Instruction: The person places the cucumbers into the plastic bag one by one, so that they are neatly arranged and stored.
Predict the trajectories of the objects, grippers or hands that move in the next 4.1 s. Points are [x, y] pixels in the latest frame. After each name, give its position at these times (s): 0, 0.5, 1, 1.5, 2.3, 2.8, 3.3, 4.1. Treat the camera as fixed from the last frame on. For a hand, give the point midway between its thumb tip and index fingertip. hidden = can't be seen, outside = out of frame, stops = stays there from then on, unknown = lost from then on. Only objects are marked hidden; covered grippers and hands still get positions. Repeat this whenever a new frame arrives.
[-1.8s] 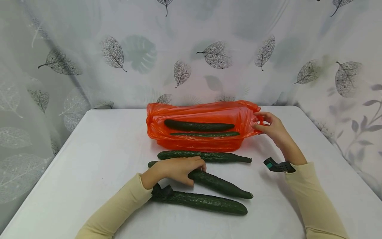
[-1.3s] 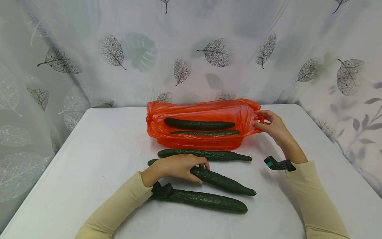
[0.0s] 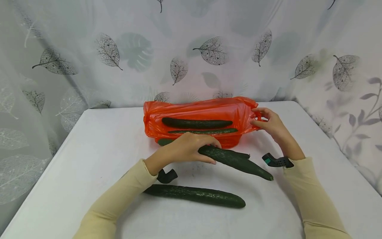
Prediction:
dark green cucumber: [215, 153] [223, 141] [218, 126] [214, 122] [208, 124] [208, 123] [206, 124] [204, 124]
left hand: [219, 158] [226, 143] [221, 128] [214, 123] [210, 124] [208, 124] [206, 124] [202, 124]

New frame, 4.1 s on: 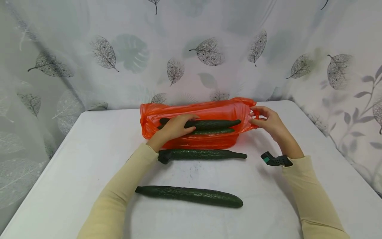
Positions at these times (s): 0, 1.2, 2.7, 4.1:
left hand: [199, 124] [197, 126] [200, 144] [197, 191]

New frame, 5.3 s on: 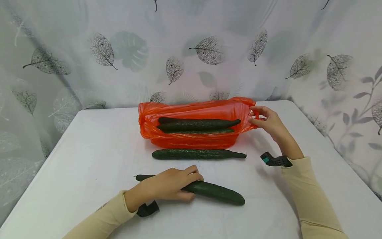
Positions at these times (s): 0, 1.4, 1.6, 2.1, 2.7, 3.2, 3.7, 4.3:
dark green cucumber: [192, 186] [204, 153] [208, 148] [209, 133] [206, 122] [202, 115] [201, 113] [199, 111]
left hand: [200, 190] [211, 155] [214, 150] [215, 135] [213, 122] [207, 114] [207, 113] [203, 112]

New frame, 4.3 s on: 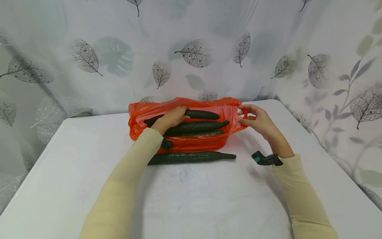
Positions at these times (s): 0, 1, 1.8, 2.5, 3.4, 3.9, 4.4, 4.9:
dark green cucumber: [186, 114] [186, 117] [186, 120] [182, 120] stops
left hand: [192, 114] [192, 119] [190, 117] [193, 118] [196, 128] [195, 140] [194, 150] [190, 156]

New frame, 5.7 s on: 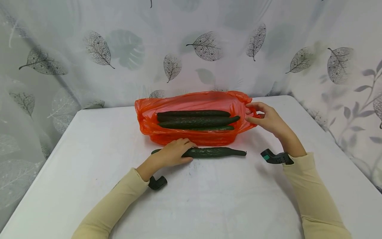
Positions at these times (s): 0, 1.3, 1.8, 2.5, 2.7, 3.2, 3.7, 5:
dark green cucumber with a narrow tip: [199, 153] [206, 156] [211, 148] [214, 129] [212, 125] [207, 117] [200, 112] [198, 106]
left hand: [197, 154] [203, 157] [207, 149] [210, 130] [208, 125] [206, 116] [202, 112] [198, 106]

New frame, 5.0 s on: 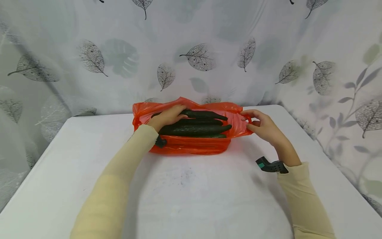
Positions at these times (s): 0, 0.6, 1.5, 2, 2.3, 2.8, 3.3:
left hand: [191, 114] [191, 115] [191, 113] [190, 114] [187, 118] [185, 120] [178, 118]

